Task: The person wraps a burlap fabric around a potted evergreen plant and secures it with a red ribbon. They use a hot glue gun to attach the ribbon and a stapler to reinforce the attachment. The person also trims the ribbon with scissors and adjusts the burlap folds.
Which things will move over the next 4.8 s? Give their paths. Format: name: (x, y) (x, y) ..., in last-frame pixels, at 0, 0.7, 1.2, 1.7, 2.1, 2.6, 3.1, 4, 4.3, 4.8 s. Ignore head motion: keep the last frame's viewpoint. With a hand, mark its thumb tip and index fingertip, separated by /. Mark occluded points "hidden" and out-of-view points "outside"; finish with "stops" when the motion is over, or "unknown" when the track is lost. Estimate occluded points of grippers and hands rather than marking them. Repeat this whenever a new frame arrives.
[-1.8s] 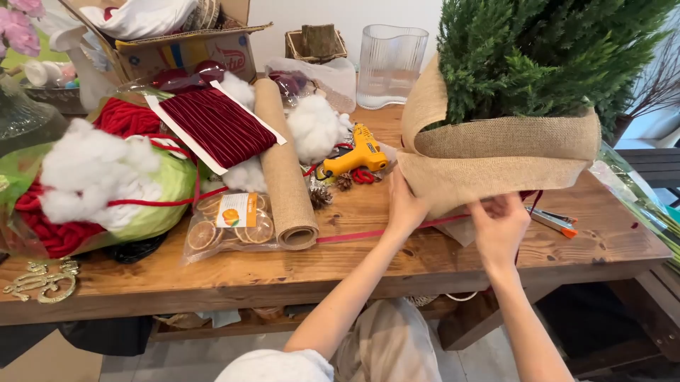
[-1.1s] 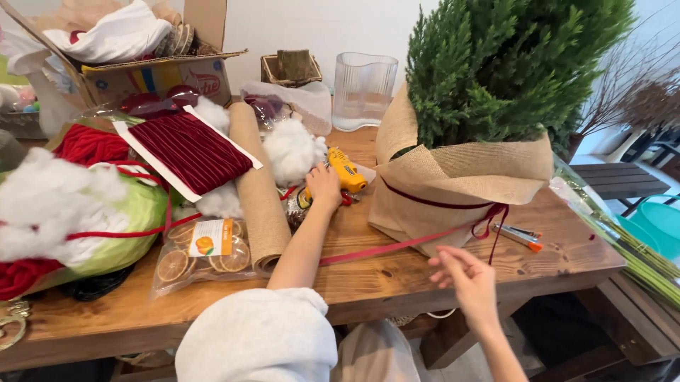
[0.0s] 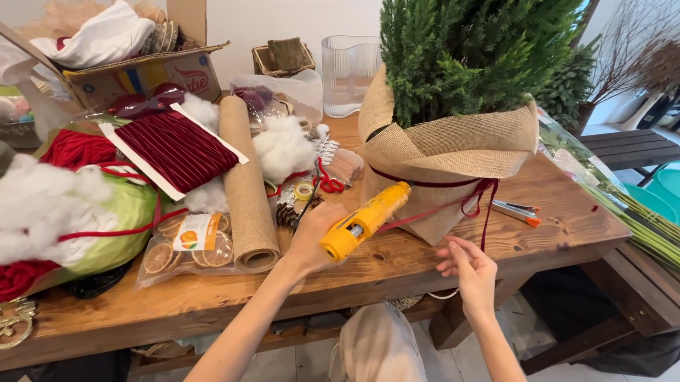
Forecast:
yellow hot glue gun: (367, 221) (369, 218) (357, 219) (288, 151) (333, 160) (333, 179) stops
left hand: (351, 237)/(347, 233) (352, 239)/(344, 232) (347, 232)/(337, 233) (308, 179)/(295, 169) (340, 183)/(322, 171) (340, 185)/(344, 185) (398, 177)/(397, 177) (394, 188)/(398, 174) (397, 190)/(400, 173) (396, 195)/(403, 176)
right hand: (452, 245)/(444, 239) (446, 246)/(440, 241) (459, 220)/(456, 204) (403, 187)/(405, 182) (418, 191)/(426, 190) (419, 181)/(426, 181) (417, 180)/(425, 181) (412, 199)/(416, 184) (413, 197)/(417, 181) (410, 216)/(420, 198)

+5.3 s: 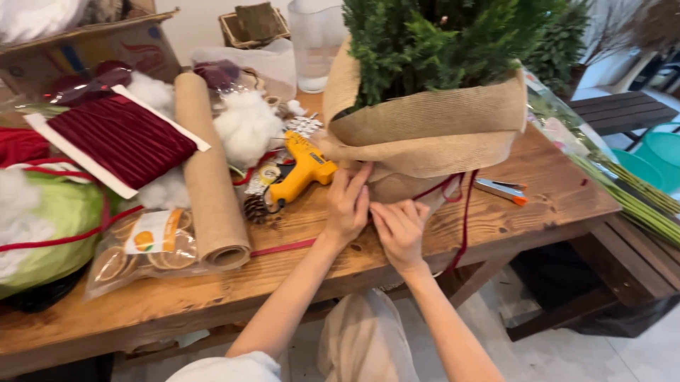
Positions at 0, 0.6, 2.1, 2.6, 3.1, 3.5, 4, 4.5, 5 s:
left hand: (362, 186)/(370, 163) (356, 185)/(366, 162) (362, 191)/(375, 172) (364, 190)/(375, 172) (365, 192)/(377, 171) (363, 192)/(375, 171) (368, 194)/(374, 170) (385, 206)/(375, 172) (388, 207)/(378, 171)
right hand: (372, 209)/(371, 203) (388, 200)/(387, 181) (380, 195)/(388, 172) (381, 195)/(387, 172) (380, 195)/(388, 171) (387, 197)/(389, 174) (383, 207)/(380, 204) (389, 208)/(385, 198) (386, 207)/(385, 207)

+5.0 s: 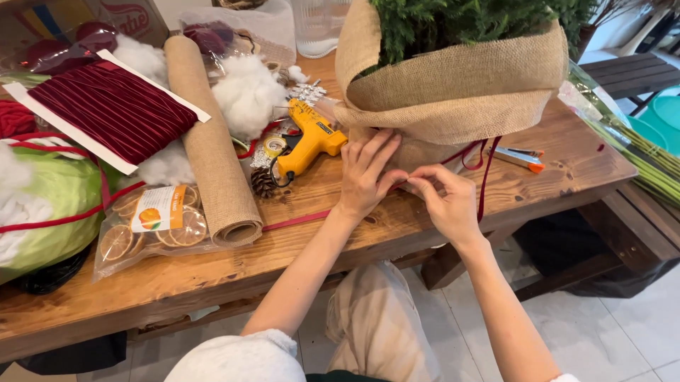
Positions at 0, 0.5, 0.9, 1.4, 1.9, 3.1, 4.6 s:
left hand: (410, 176)/(399, 137) (412, 177)/(398, 137) (411, 179)/(398, 137) (407, 173)/(398, 138) (406, 170)/(398, 137) (399, 163)/(400, 137) (397, 166)/(401, 138)
right hand: (408, 175)/(407, 176) (416, 176)/(412, 182) (439, 171)/(434, 169) (420, 182)/(408, 187) (404, 194)/(395, 198) (390, 207)/(382, 203) (394, 208)/(383, 210)

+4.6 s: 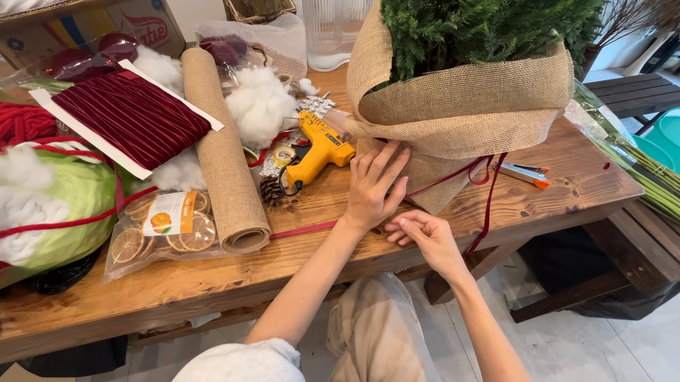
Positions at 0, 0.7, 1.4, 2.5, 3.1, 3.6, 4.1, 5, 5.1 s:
right hand: (401, 219)/(390, 221) (400, 223)/(391, 227) (390, 233)/(386, 231) (394, 226)/(383, 222) (386, 232)/(381, 227) (392, 222)/(386, 223) (414, 153)/(411, 170) stops

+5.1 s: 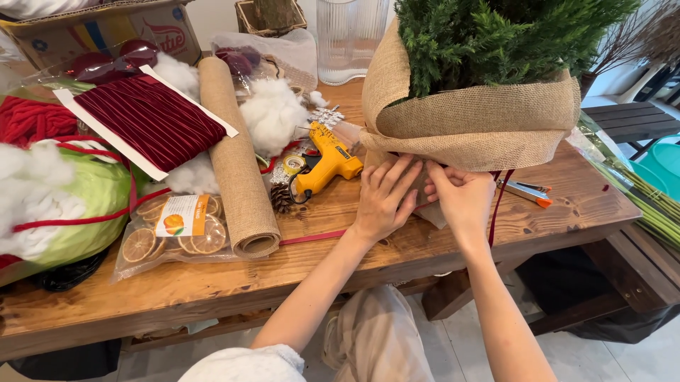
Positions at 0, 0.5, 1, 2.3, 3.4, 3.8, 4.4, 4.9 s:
left hand: (415, 189)/(422, 164) (414, 190)/(423, 164) (415, 189)/(421, 164) (370, 174)/(364, 182) (386, 187)/(390, 192) (411, 182)/(422, 194) (355, 178)/(357, 180) (416, 182)/(422, 187)

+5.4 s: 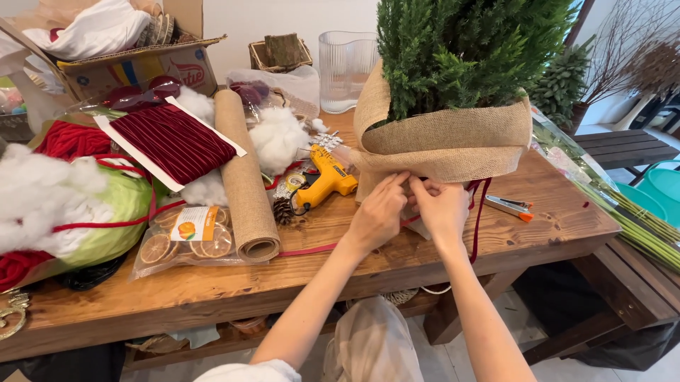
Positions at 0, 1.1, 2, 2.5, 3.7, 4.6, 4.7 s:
left hand: (399, 196)/(403, 205) (391, 193)/(394, 204) (355, 190)/(355, 196) (378, 205)/(379, 202) (420, 191)/(434, 189) stops
right hand: (412, 184)/(409, 196) (413, 184)/(408, 196) (408, 206)/(398, 200) (400, 207)/(401, 180) (463, 224)/(459, 220) (461, 243)/(455, 233) (460, 242)/(454, 233)

